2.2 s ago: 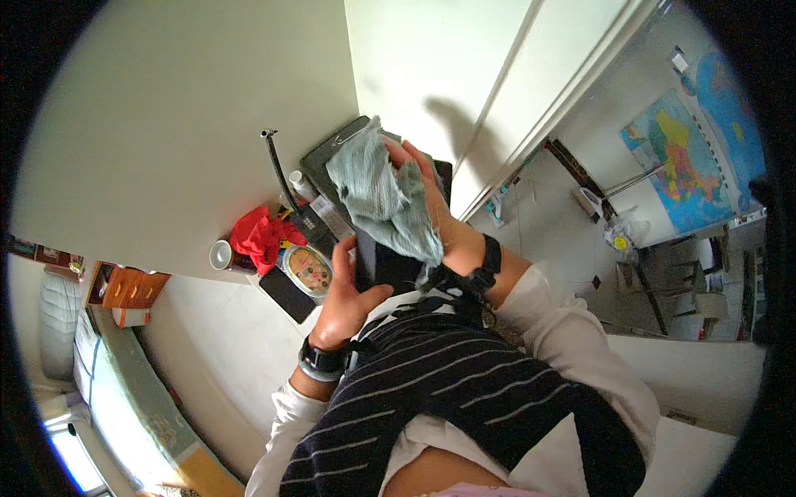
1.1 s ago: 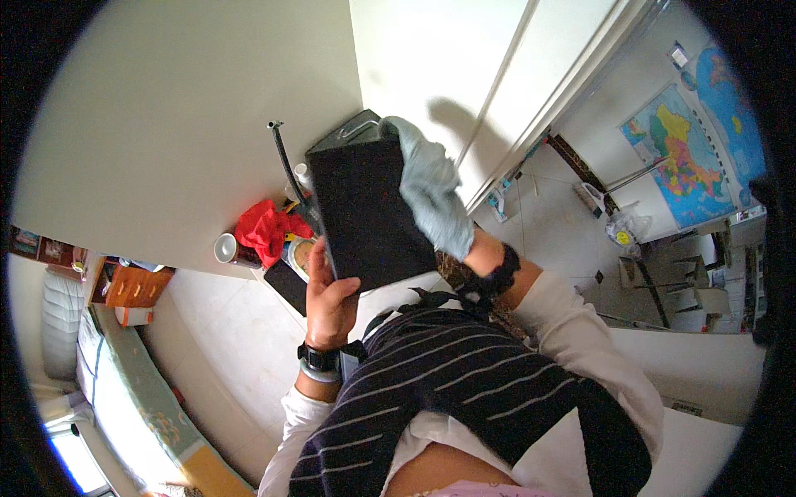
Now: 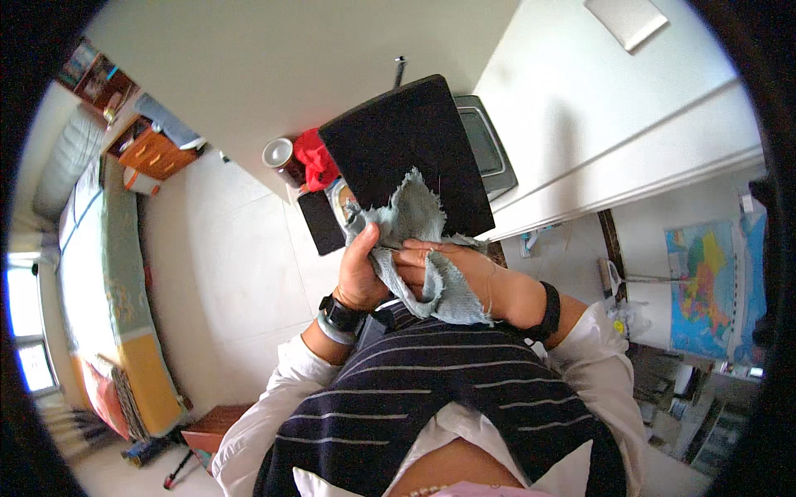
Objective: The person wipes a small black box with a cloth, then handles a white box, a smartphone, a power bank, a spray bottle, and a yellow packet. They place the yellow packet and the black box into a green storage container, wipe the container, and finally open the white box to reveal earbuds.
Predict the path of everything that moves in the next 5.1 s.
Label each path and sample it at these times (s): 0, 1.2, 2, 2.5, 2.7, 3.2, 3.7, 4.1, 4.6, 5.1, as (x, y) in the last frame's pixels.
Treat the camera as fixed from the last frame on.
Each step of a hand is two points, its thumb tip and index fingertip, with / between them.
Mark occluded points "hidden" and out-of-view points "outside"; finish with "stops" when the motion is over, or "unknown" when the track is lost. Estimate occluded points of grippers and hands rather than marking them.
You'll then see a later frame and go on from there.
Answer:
flat black box: (408, 162) (319, 321) (295, 442) (283, 445) (275, 447) hidden hidden hidden hidden hidden
grey-green cloth: (417, 242) (353, 256) (333, 339) (298, 372) (337, 356) (474, 272) (505, 177) (474, 179) (482, 178) (472, 214)
white and teal foot spray box: (410, 186) (410, 186) (410, 186) (410, 186) (410, 186) (410, 186) (410, 186) (410, 186) (418, 195) (456, 176)
left hand: (360, 224)/(412, 224) (319, 352)/(326, 338) (295, 444)/(299, 435) (285, 448)/(291, 441) (272, 445)/(275, 437) (249, 324)/(256, 315) (388, 214)/(395, 219) (397, 209)/(407, 208) (421, 224)/(431, 227) (454, 229)/(427, 186)
right hand: (414, 295)/(391, 279) (354, 296)/(325, 286) (306, 332)/(298, 318) (291, 370)/(284, 355) (322, 352)/(310, 342) (472, 246)/(458, 256) (481, 171)/(485, 155) (458, 172)/(461, 157) (479, 164)/(471, 153) (428, 214)/(430, 192)

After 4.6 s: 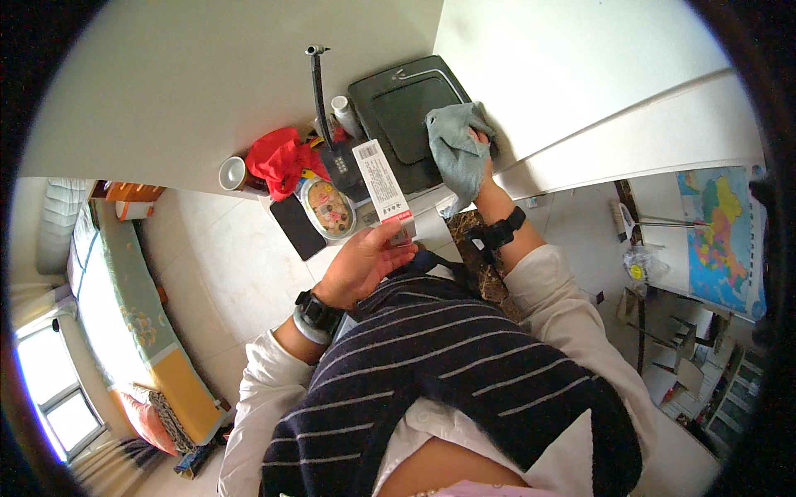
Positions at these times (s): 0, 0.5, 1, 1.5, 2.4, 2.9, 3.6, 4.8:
grey-green cloth: (459, 149) (448, 200) (512, 179) (463, 237) (458, 244) (458, 245) (443, 252) (481, 210)
white and teal foot spray box: (383, 189) (416, 167) (411, 174) (344, 176) (334, 188) (332, 189) (404, 226) (275, 255)
left hand: (389, 222)/(404, 220) (421, 233)/(384, 185) (367, 231)/(340, 141) (291, 170)/(293, 129) (329, 218)/(318, 141) (322, 209)/(328, 148) (406, 262)/(381, 176) (276, 256)/(270, 233)
right hand: (452, 134)/(442, 122) (397, 210)/(397, 181) (465, 197)/(473, 143) (422, 260)/(415, 237) (415, 255)/(408, 228) (413, 253)/(405, 217) (408, 216)/(408, 188) (486, 172)/(481, 193)

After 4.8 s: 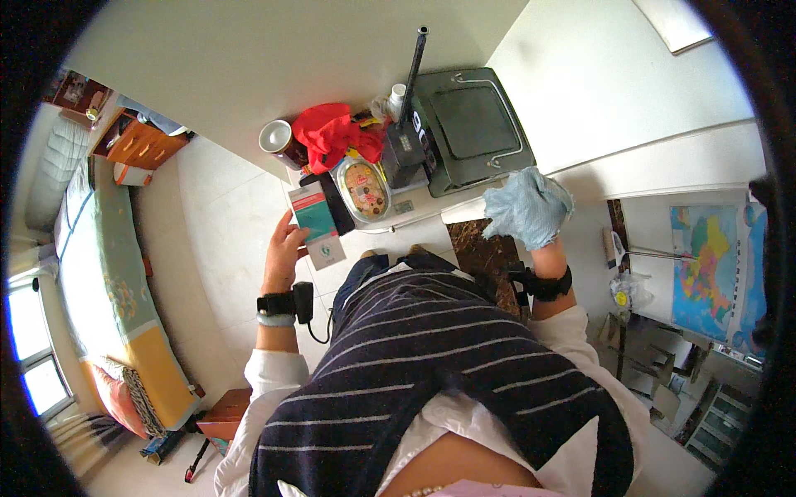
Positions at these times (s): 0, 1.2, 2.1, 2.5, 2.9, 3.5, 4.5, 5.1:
grey-green cloth: (527, 206) (496, 117) (485, 120) stops
white and teal foot spray box: (316, 224) (329, 200) stops
smartphone: (333, 203) (313, 214) (313, 216) (418, 186) (441, 181) (442, 179) (461, 201) hidden
left hand: (305, 229)/(299, 207) (310, 225)/(313, 229) (296, 257)/(306, 249) (387, 236)/(399, 226) (393, 233)/(411, 213) (389, 238)/(406, 218) (385, 240)/(401, 226) (375, 231)/(391, 223)
right hand: (530, 176)/(524, 193) (499, 110)/(491, 104) (417, 193)/(404, 202) (458, 143)/(373, 155) (462, 147)/(400, 145) (471, 148)/(409, 140) (486, 180)/(432, 174) (481, 308)/(479, 309)

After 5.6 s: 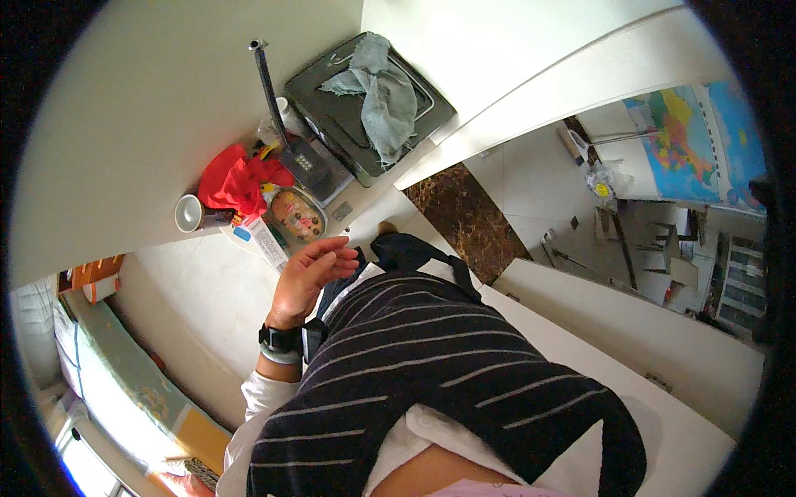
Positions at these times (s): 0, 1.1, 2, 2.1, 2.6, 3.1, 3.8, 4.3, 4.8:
black portable air pump with hose: (310, 166) (310, 166) (297, 163) (305, 171) (270, 288) (272, 350) (264, 342) (258, 341) (259, 352)
red cloth: (236, 180) (236, 180) (236, 180) (236, 180) (236, 180) (236, 188) (265, 64) (273, 54) (261, 182)
left hand: (332, 253)/(346, 240) (339, 251)/(351, 241) (308, 264)/(317, 253) (303, 274)/(311, 263) (296, 295)/(242, 266) (287, 348)/(255, 345) (280, 336)/(248, 335) (278, 332)/(244, 331) (278, 345)/(248, 345)
right hand: (462, 280)/(463, 280) (463, 294)/(465, 298) (292, 185)/(313, 143) (304, 170)/(320, 137) (294, 290)/(252, 256) (243, 177)/(226, 165) (263, 70)/(249, 63) (274, 36)/(257, 32) (326, 113)/(313, 90)

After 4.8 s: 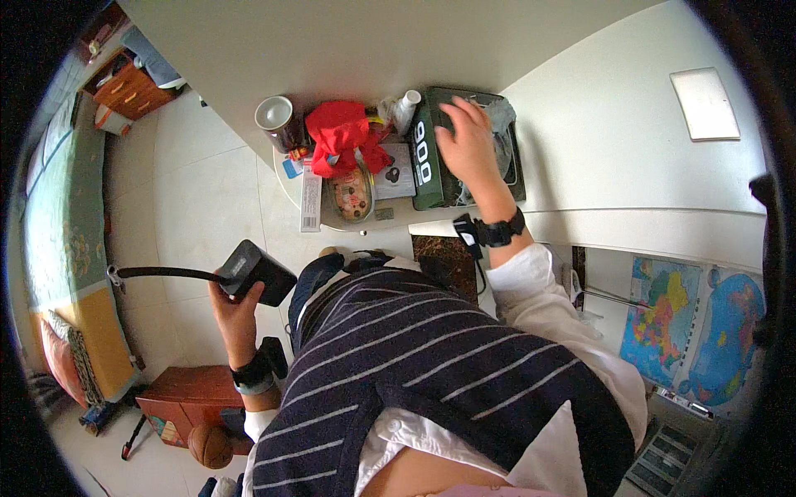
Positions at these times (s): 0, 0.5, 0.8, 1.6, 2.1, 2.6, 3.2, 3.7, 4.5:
grey-green cloth: (500, 134) (478, 138) (483, 130) stops
black portable air pump with hose: (256, 273) (264, 261) (206, 331) (205, 449) (197, 433) (195, 426) (205, 427) (209, 428) hidden
white bottle with green label: (405, 111) (405, 111) (405, 111) (405, 111) (405, 111) (405, 111) (405, 111) (405, 111) (429, 106)
left hand: (258, 284)/(229, 265) (266, 275)/(231, 255) (227, 309)/(205, 312) (214, 434)/(216, 445) (208, 419)/(218, 429) (208, 413)/(219, 425) (209, 409)/(217, 407) (184, 347)/(188, 338) (205, 215)/(218, 206)
right hand: (441, 131)/(447, 108) (459, 117)/(492, 103) (478, 112)/(508, 104) (501, 157)/(510, 156) (496, 210)/(516, 208) (471, 240)/(490, 232) (448, 270)/(464, 263) (418, 162)/(433, 147) (468, 87)/(467, 73)

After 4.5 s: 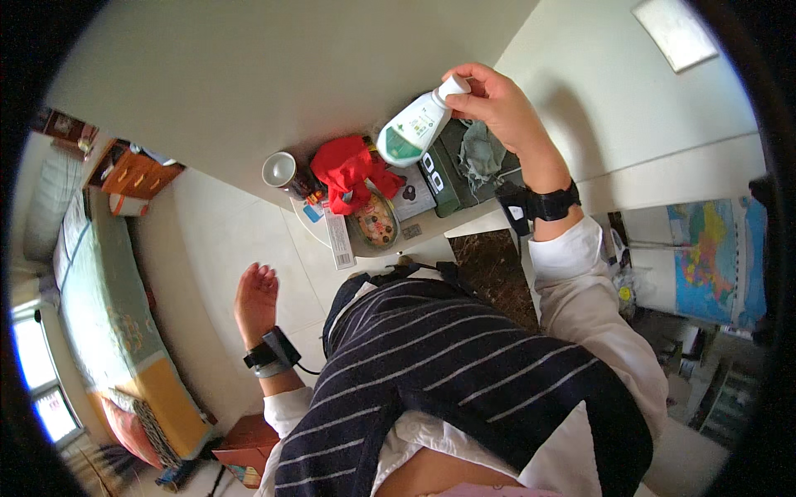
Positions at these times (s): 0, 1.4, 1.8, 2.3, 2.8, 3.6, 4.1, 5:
red cloth: (350, 169) (350, 169) (350, 169) (350, 169) (350, 169) (342, 169) (460, 95) (480, 110)
white bottle with green label: (417, 125) (325, 210) (292, 249) (297, 216) (308, 223) stops
clear plastic bag with red contents: (382, 138) (382, 138) (382, 138) (382, 138) (396, 133) (319, 272) (303, 286) (298, 296)
yellow packet: (365, 158) (365, 158) (365, 158) (365, 158) (365, 158) (365, 158) (365, 158) (382, 143)
left hand: (245, 276)/(254, 265) (320, 271)/(314, 230) (303, 283)/(292, 267) (306, 268)/(294, 247) (307, 258)/(295, 238) (316, 263)/(319, 257) (299, 279)/(303, 273) (293, 290)/(296, 284)
right hand: (446, 95)/(441, 81) (347, 141)/(339, 143) (297, 229)/(306, 214) (304, 229)/(299, 203) (403, 118)/(401, 124) (341, 194)/(344, 177) (461, 90)/(475, 75) (401, 145)/(398, 140)

